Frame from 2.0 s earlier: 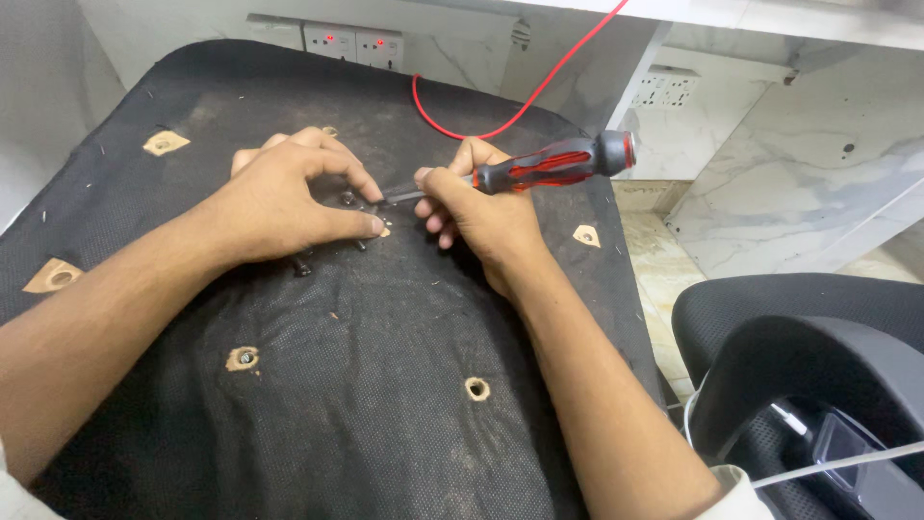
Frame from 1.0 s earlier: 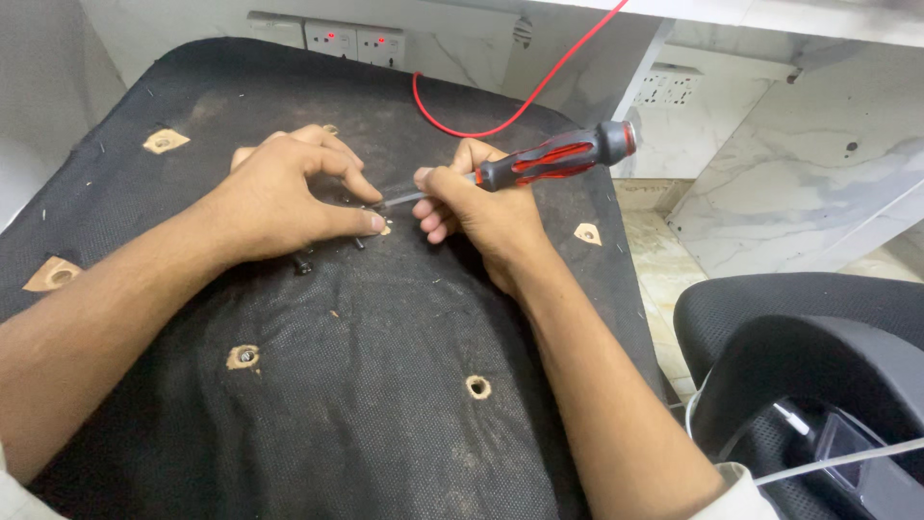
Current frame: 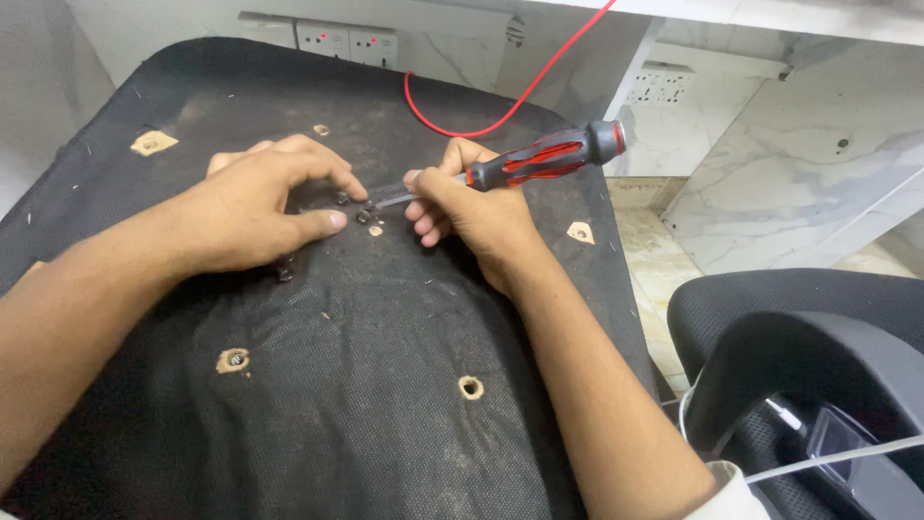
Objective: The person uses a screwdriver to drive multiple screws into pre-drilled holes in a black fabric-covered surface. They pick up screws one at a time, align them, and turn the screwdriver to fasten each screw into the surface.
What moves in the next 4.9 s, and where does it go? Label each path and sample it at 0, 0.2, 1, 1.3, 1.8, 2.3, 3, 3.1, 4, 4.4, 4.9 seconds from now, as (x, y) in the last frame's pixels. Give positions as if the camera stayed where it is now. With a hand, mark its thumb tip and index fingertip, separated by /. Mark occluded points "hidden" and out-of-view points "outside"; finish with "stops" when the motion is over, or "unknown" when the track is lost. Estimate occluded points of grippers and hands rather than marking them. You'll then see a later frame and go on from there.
red and black screwdriver: (504, 170) (504, 170) (503, 170) (502, 170) (500, 170) (511, 169) (525, 168) (525, 167) (513, 170) (509, 172) (504, 173)
left hand: (341, 231)/(356, 201) (315, 208)/(346, 194) (339, 212)/(345, 211) (293, 184)/(321, 186) (369, 226)/(375, 208) (337, 212)/(369, 200) (384, 235)/(372, 227) (382, 234)/(369, 226) (377, 241)/(379, 210) (375, 243)/(365, 210) (374, 244)/(367, 211)
right hand: (411, 175)/(443, 187) (409, 174)/(441, 186) (412, 174)/(441, 186) (411, 175)/(439, 187) (408, 178)/(436, 188) (423, 171)/(448, 181) (441, 171)/(459, 182) (439, 173)/(460, 182) (425, 179)/(448, 187) (418, 175)/(442, 185) (410, 177)/(440, 189)

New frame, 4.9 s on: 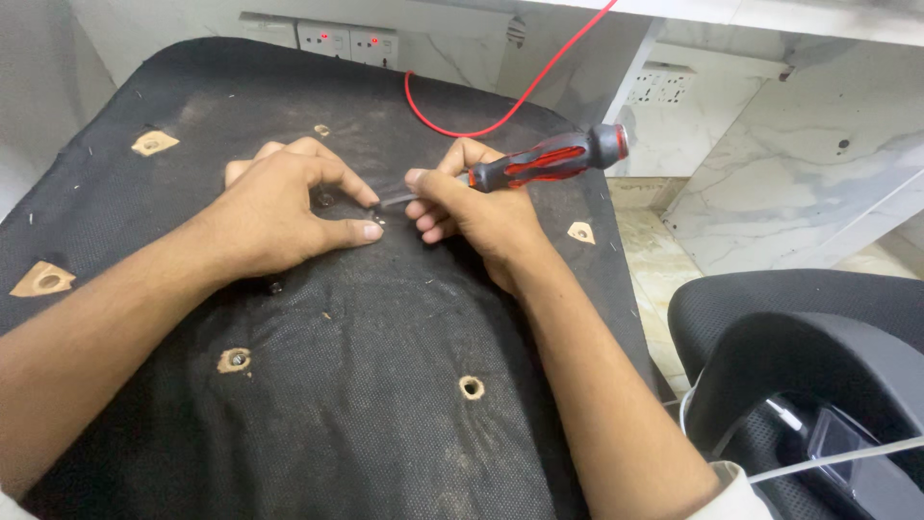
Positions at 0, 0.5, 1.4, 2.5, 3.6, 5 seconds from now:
left hand: (375, 243)/(368, 211) (374, 244)/(369, 210) (377, 242)/(368, 209) (376, 240)/(366, 210) (377, 240)/(366, 211) (381, 221)/(365, 211)

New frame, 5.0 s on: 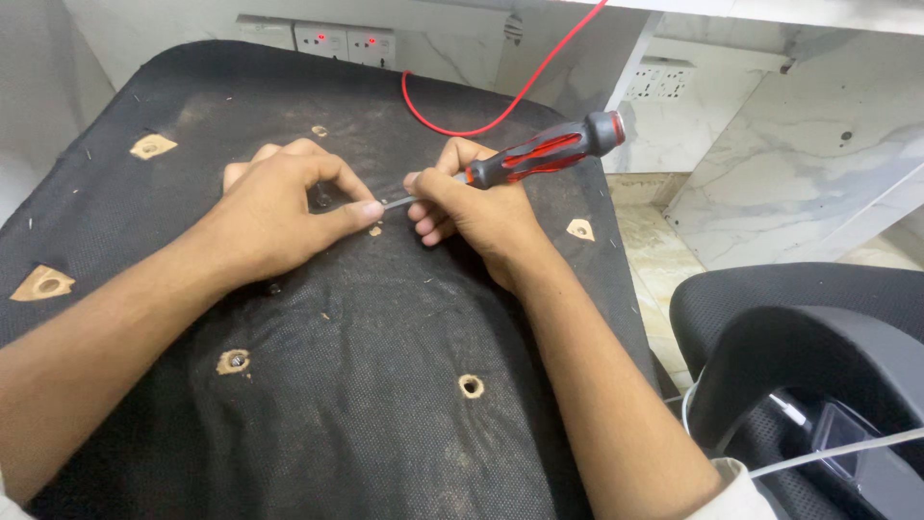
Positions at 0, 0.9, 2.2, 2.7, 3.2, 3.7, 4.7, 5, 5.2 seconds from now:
left hand: (379, 220)/(363, 211) (360, 221)/(366, 206) (367, 232)/(364, 210) (377, 235)/(374, 212) (372, 232)/(366, 210) (362, 237)/(364, 211) stops

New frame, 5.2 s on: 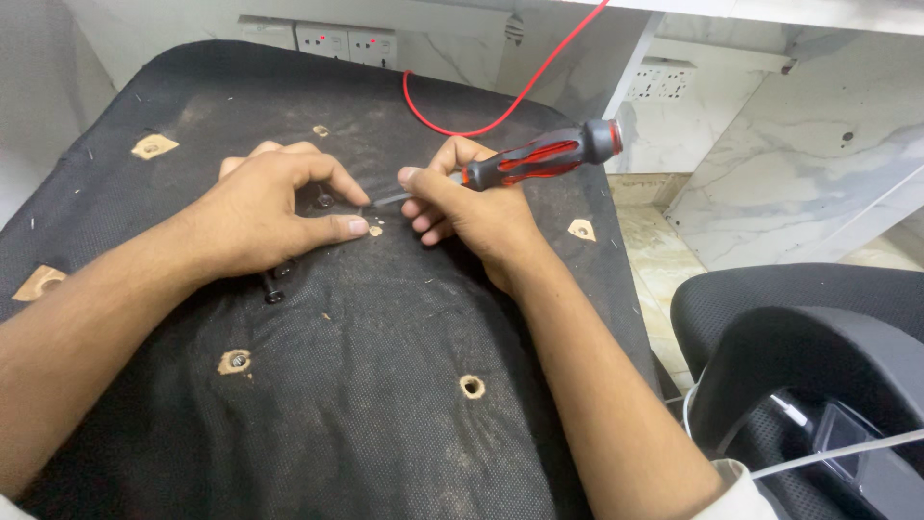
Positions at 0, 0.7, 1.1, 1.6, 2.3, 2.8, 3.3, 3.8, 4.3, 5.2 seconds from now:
red and black screwdriver: (500, 169) (500, 166) (500, 167) (501, 168) (511, 160) (502, 163) (523, 164) (515, 156) stops
left hand: (362, 237)/(357, 208) (363, 240)/(358, 210) (366, 241)/(358, 211) (365, 241)/(360, 213) (391, 235)/(374, 213) (405, 226)/(374, 219) (416, 229)/(382, 220) (390, 240)/(385, 216) (375, 232)/(385, 199) (367, 234)/(375, 208)
right hand: (404, 175)/(435, 187) (402, 175)/(433, 187) (402, 177)/(432, 189) (403, 176)/(434, 188) (423, 173)/(446, 184) (415, 177)/(436, 188) (436, 161)/(441, 176) (435, 166)/(443, 181) (417, 174)/(440, 189) (423, 173)/(443, 184)

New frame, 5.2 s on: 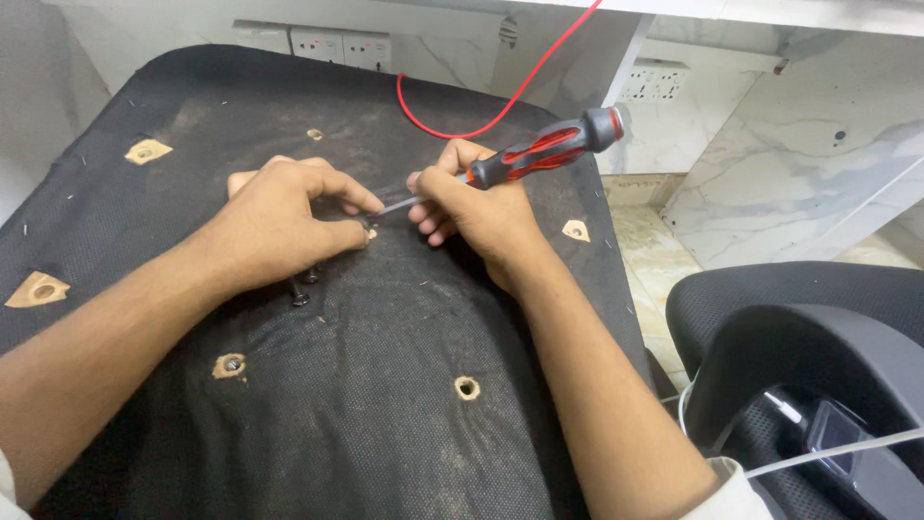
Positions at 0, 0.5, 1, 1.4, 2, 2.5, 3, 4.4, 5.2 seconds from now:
left hand: (361, 238)/(369, 212) (363, 240)/(370, 214) (366, 240)/(371, 211) (359, 236)/(370, 210) (368, 226)/(376, 209) (379, 234)/(382, 215) (357, 227)/(370, 210) (357, 229)/(367, 212) (363, 235)/(368, 216)

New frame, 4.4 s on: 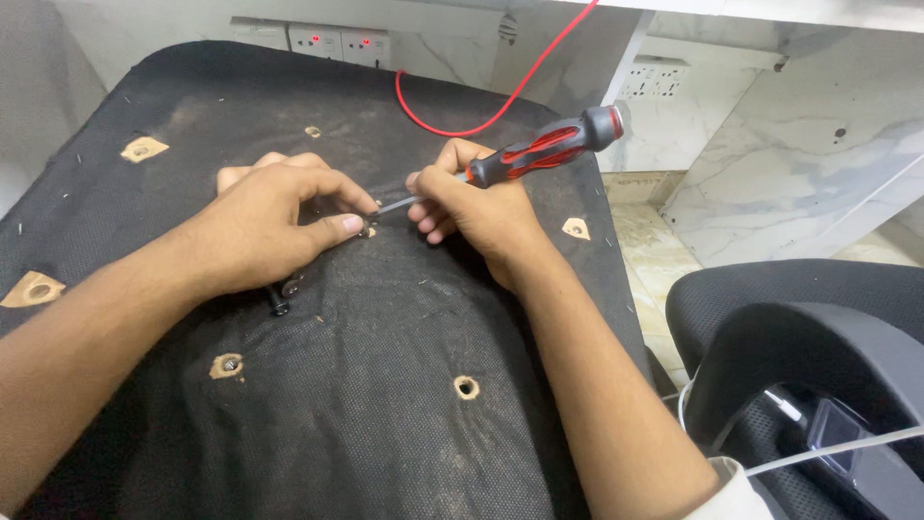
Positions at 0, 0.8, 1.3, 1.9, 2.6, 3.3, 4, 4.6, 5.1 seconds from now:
red and black screwdriver: (502, 163) (500, 163) (502, 163) (499, 159) (497, 161) (494, 163) (664, 210) (782, 228) (810, 279)
short black screw: (364, 233) (369, 233) (369, 235) (369, 234) (374, 239) (379, 239) (395, 226) (565, 261) (621, 293)
left hand: (356, 228)/(366, 211) (362, 234)/(367, 214) (362, 234)/(369, 214) (361, 234)/(370, 216) (365, 238)/(371, 219) (370, 239)/(372, 218) (381, 237)/(391, 220) (544, 265)/(545, 257) (613, 298)/(613, 297)
right hand: (415, 177)/(434, 188) (412, 178)/(433, 189) (412, 176)/(432, 189) (413, 178)/(434, 189) (412, 181)/(429, 191) (411, 183)/(429, 195) (560, 180)/(579, 204) (690, 207)/(654, 236) (734, 277)/(677, 311)

